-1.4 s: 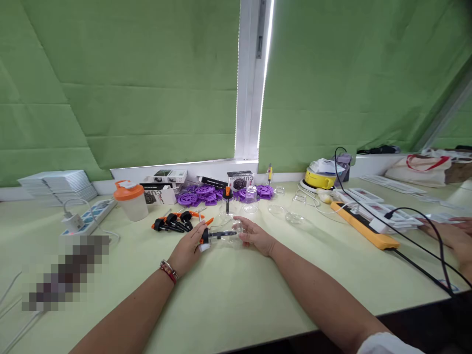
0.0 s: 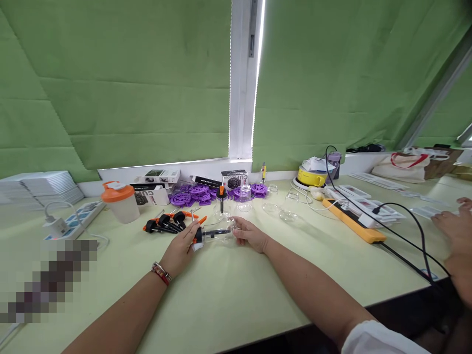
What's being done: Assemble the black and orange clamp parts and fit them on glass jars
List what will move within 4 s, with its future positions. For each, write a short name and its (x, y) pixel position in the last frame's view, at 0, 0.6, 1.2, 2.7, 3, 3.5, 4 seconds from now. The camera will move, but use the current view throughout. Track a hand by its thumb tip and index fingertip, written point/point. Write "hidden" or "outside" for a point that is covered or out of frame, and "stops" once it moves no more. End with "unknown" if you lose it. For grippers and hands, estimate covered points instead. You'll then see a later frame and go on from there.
black and orange clamp part: (203, 235) (203, 235) (214, 230) (230, 196) stops
clear glass jar: (223, 233) (223, 235) (228, 236) (228, 210) stops
black and orange clamp part: (181, 218) (181, 218) (181, 218) (190, 229) (195, 235) stops
clear glass jar: (245, 197) (245, 197) (245, 197) (243, 198) (247, 199) (238, 214) (228, 229)
left hand: (196, 241)/(202, 223) (191, 242)/(203, 222) (202, 244)/(206, 225) (189, 233)/(195, 220) (200, 240)/(198, 227) (192, 245)/(195, 228) (192, 242)/(197, 225)
right hand: (233, 231)/(228, 220) (233, 228)/(228, 222) (229, 252)/(224, 222) (241, 208)/(251, 196) (243, 209)/(254, 199) (248, 223)/(243, 203) (247, 238)/(232, 217)

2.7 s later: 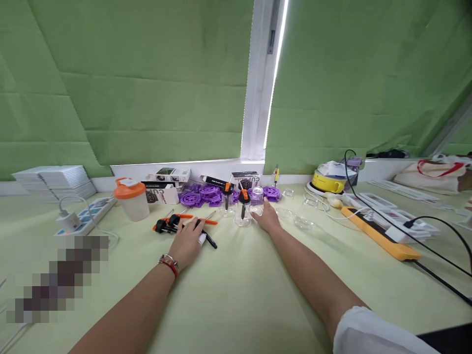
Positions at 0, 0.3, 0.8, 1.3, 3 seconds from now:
black and orange clamp part: (201, 231) (207, 238) (206, 239) (208, 238) (209, 243)
clear glass jar: (257, 202) (261, 203) (255, 219) (244, 235) (233, 242)
left hand: (199, 235)/(205, 222) (212, 244)/(209, 229) (202, 248)/(205, 230) (204, 246)/(208, 227) (204, 229)/(206, 234)
right hand: (253, 212)/(263, 199) (255, 213)/(266, 202) (264, 230)/(259, 207) (262, 245)/(246, 222) (241, 247)/(240, 228)

